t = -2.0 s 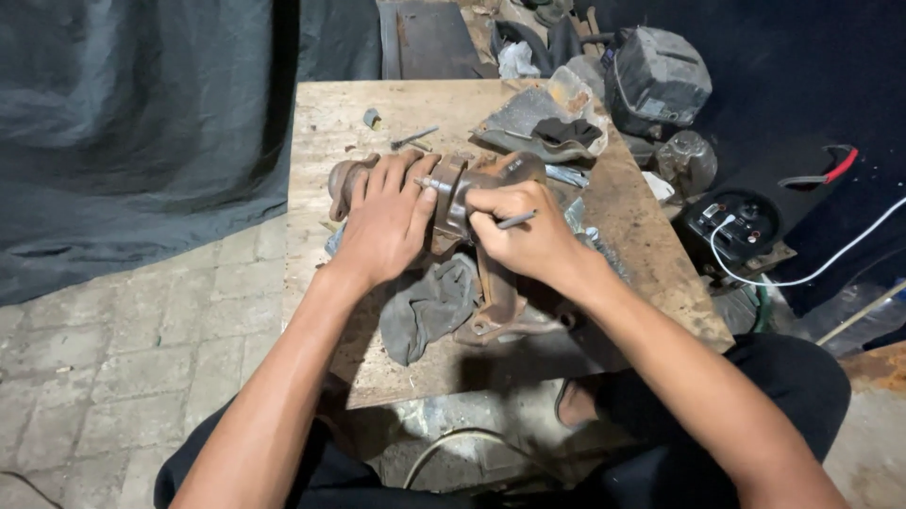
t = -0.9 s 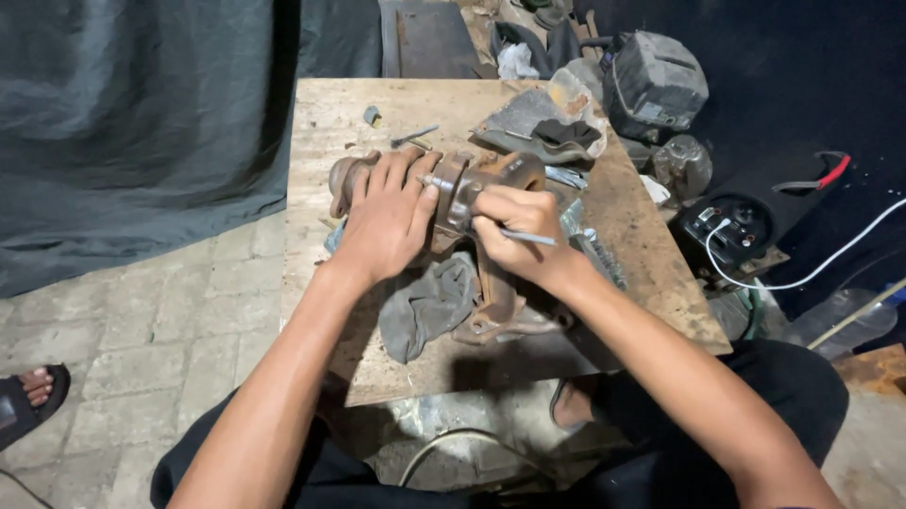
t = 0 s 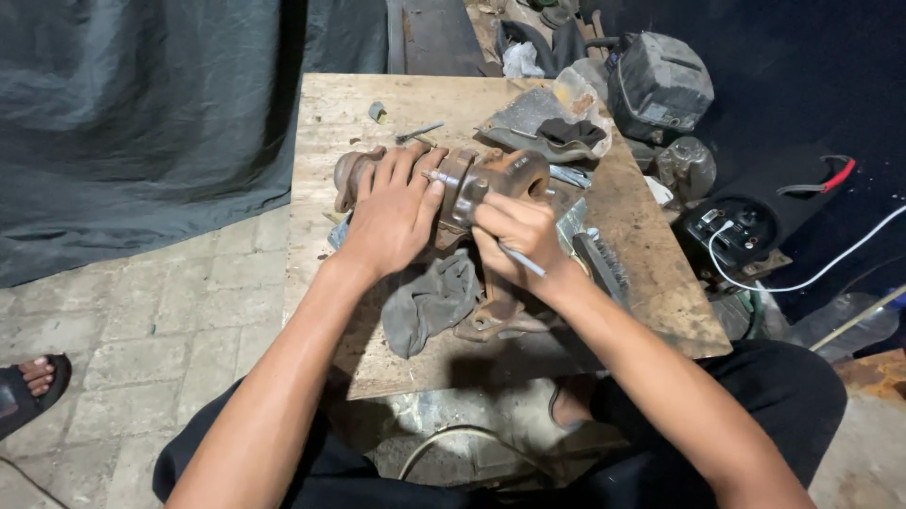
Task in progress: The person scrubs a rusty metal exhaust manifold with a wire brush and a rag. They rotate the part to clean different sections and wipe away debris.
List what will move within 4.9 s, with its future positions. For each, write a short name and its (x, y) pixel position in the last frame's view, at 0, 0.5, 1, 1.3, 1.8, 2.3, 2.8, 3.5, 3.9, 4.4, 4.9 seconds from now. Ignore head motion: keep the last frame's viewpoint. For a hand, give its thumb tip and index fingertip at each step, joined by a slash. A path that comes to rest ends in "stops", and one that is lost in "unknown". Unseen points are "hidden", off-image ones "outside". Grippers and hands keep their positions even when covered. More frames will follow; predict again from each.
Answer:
slim silver-handled wire brush: (511, 253) (515, 244) (526, 266) (550, 255) (538, 271) (526, 268) (514, 268) (529, 279) (522, 272) (524, 279) (519, 281)
right hand: (473, 213)/(481, 238) (470, 211)/(486, 232) (487, 234)/(494, 251) (537, 220)/(515, 221) (502, 260)/(511, 261) (489, 241)/(496, 238) (473, 231)/(482, 237) (487, 249)/(501, 256) (481, 242)/(495, 249) (483, 257)/(503, 259) (483, 253)/(499, 258)

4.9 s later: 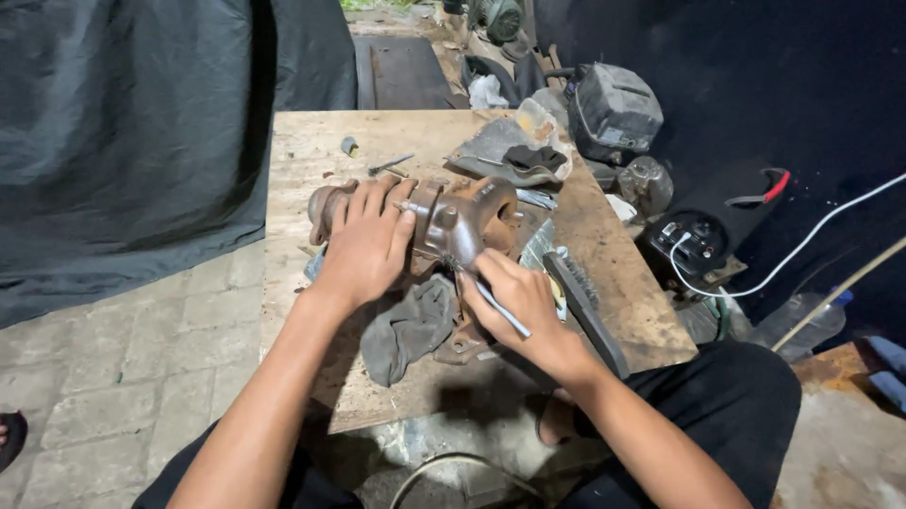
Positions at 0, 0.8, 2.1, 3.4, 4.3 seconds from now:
slim silver-handled wire brush: (493, 303) (492, 296) (477, 290) stops
right hand: (457, 278)/(472, 282) (451, 269)/(470, 278) (439, 259)/(458, 274) (439, 249)/(458, 271) (438, 252)/(457, 267)

